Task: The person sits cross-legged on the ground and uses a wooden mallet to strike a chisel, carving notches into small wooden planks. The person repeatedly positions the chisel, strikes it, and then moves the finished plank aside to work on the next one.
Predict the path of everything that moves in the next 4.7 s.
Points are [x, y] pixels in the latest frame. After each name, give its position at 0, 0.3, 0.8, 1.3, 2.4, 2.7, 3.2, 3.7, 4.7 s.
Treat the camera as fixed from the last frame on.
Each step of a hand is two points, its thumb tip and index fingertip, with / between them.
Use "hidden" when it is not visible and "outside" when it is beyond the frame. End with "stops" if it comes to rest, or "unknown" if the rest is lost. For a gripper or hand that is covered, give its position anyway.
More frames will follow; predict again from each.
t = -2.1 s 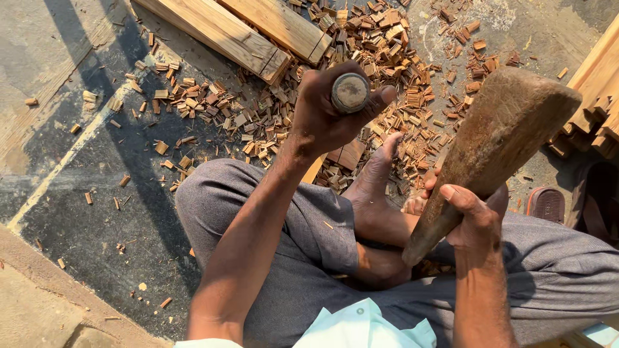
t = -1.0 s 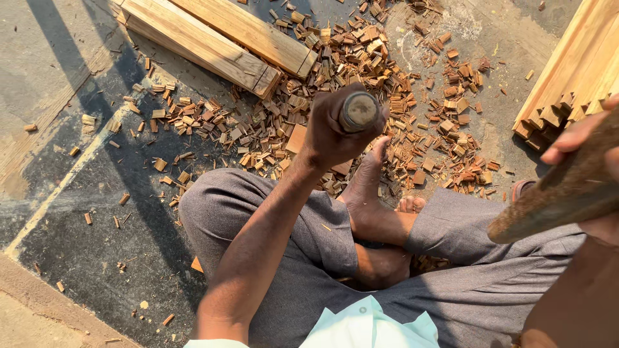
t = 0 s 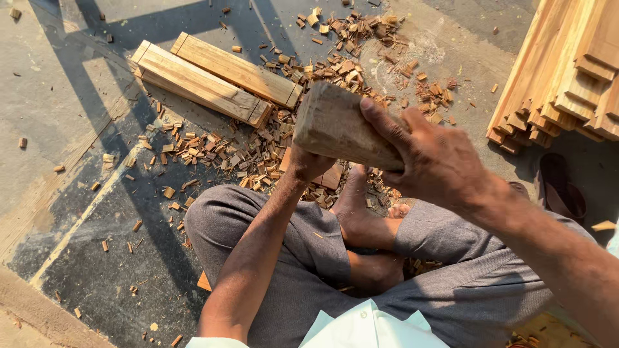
wooden mallet: [353, 130] [353, 132] [348, 189] [378, 191] [436, 189] [431, 189] [460, 128] [305, 55] [396, 167]
wood-handled chisel: [304, 134] [288, 137] [261, 142] [271, 140] [276, 126] [260, 127] [300, 125] [288, 138] [298, 158]
left hand: [347, 139]/[338, 127] [344, 137]/[339, 133] [293, 133]/[283, 147] [298, 126]/[288, 135] [302, 119]/[292, 125] [284, 120]/[272, 114] [329, 125]/[316, 126] [315, 138]/[308, 135] [326, 141]/[319, 140]
right hand: [384, 154]/[405, 72] [386, 170]/[401, 97] [372, 230]/[406, 163] [383, 230]/[420, 162] [406, 224]/[423, 180] [403, 222]/[420, 176] [410, 177]/[449, 103] [363, 157]/[408, 78] [323, 162]/[335, 105]

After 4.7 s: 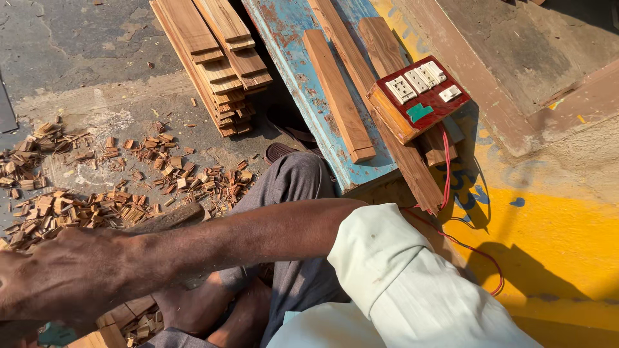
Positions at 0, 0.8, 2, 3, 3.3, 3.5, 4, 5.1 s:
wooden mallet: [166, 220] [63, 247] [39, 269] [90, 250] [213, 206] [225, 204] [207, 178] [90, 146]
wood-handled chisel: [50, 331] hidden hidden [17, 335] outside outside outside outside
left hand: [63, 283]/[55, 291] [55, 285]/[36, 281] [71, 284]/[53, 290] [57, 290]/[46, 293] outside outside outside outside/[1, 301]
right hand: [28, 339]/outside [96, 281]/outside [81, 290]/outside [114, 287]/[18, 243] [187, 265]/[148, 193] [194, 262]/[160, 205] [172, 260]/[144, 214] [87, 252]/outside

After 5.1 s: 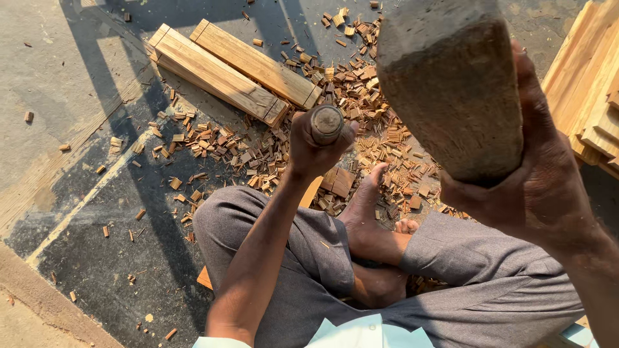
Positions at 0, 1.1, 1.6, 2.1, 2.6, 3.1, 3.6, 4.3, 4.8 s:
wooden mallet: [459, 102] [516, 104] [427, 61] [382, 106] [387, 130] [432, 133] [458, 143] [381, 121] [402, 105]
wood-handled chisel: [325, 127] [334, 127] [337, 134] [330, 135] [325, 136] [318, 136] [327, 135] [327, 149] [345, 136]
left hand: [354, 130]/[341, 135] [357, 131]/[344, 133] [358, 135]/[352, 132] [353, 136]/[349, 130] [335, 144]/[329, 135] [355, 139]/[343, 141] [360, 140]/[345, 141] [361, 142]/[350, 137] [363, 138]/[357, 127]
right hand: [448, 187]/[508, 70] [473, 178]/[502, 130] [418, 155]/[451, 17] [420, 155]/[465, 56] [394, 176]/[407, 101] [430, 204]/[473, 113] [441, 210]/[492, 113] [429, 162]/[461, 65] [423, 161]/[428, 65]

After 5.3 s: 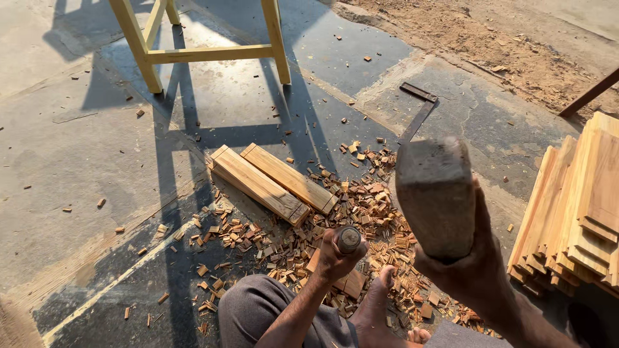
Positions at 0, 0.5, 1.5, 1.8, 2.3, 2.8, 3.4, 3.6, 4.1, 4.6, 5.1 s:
wooden mallet: [438, 201] [414, 239] [390, 213] [374, 233] [398, 282] [431, 307] stops
wood-handled chisel: [346, 242] [345, 241] [356, 240] [352, 234] [341, 230] [409, 231] [404, 228] [404, 229] [408, 238] [394, 235] [333, 259]
left hand: [366, 246]/[360, 248] [366, 246]/[361, 243] [372, 246]/[367, 237] [369, 242]/[365, 237] [362, 235]/[356, 236] [245, 239]/[235, 222] [377, 270]/[402, 269] [374, 273]/[397, 269] [387, 290]/[404, 282] [383, 287]/[402, 279] [336, 271]/[344, 239]
right hand: [418, 253]/[441, 183] [416, 280]/[429, 206] [417, 273]/[414, 203] [418, 268]/[420, 202] [394, 277]/[404, 239] [398, 273]/[394, 259] [397, 273]/[392, 255] [397, 275]/[393, 256] [403, 286]/[396, 266] [393, 282]/[387, 264] [374, 317]/[354, 306]

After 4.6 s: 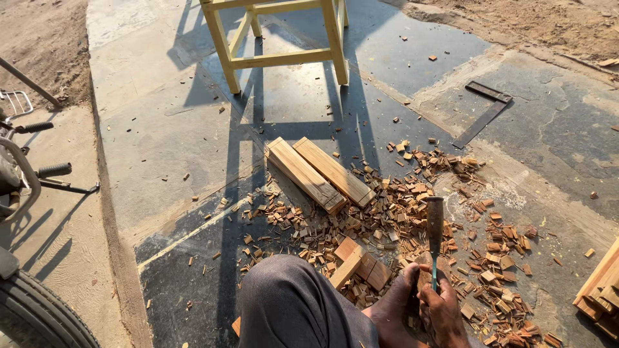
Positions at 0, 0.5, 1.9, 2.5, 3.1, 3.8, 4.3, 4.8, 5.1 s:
wooden mallet: [424, 290] [424, 290] [411, 213] [511, 216] [407, 235] [519, 230] [397, 209] [410, 200] [388, 236]
wood-handled chisel: [434, 240] [351, 244] [379, 233] [382, 232] [374, 228] [365, 223] [372, 231] [379, 228] [369, 227]
left hand: [397, 279]/[421, 277] [344, 250]/[363, 226] [404, 239]/[401, 227] [399, 240]/[392, 238] [401, 242]/[398, 235] [387, 230]/[379, 229] [398, 233]/[391, 225] [398, 237]/[396, 231] [401, 241]/[395, 231]
right hand: [426, 287]/[423, 269] [387, 309]/[372, 297] [449, 259]/[452, 201] [446, 258]/[473, 191] [438, 286]/[432, 216] [484, 281]/[532, 223] [432, 259]/[425, 185] [442, 252]/[444, 181] [432, 271]/[410, 214]

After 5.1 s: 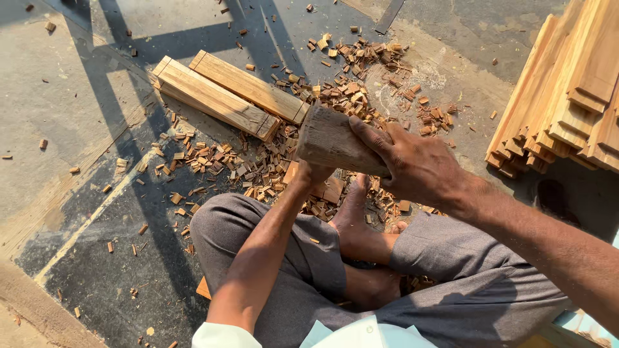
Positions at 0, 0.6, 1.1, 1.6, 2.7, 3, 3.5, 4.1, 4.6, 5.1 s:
wooden mallet: [343, 143] [431, 185] [437, 173] [456, 140] [382, 93] [519, 146] [369, 107] [461, 109] [505, 160] [511, 168]
wood-handled chisel: [314, 138] [293, 140] [275, 139] [269, 126] [328, 140] [344, 130] [343, 142] [352, 132] [380, 150] [376, 120]
left hand: [349, 145]/[341, 136] [326, 140]/[313, 145] [299, 136]/[284, 134] [290, 125]/[277, 124] [349, 142]/[342, 139] [363, 136]/[356, 132] [360, 149]/[357, 138] [376, 144]/[368, 134] [392, 165]/[400, 142] [388, 137]/[391, 125]
right hand: [386, 166]/[362, 113] [413, 228]/[439, 170] [415, 221]/[454, 158] [424, 179]/[481, 109] [405, 158]/[413, 41] [443, 140]/[522, 13] [404, 162]/[399, 71] [439, 172]/[471, 96] [478, 207]/[482, 207] [488, 206]/[495, 199]

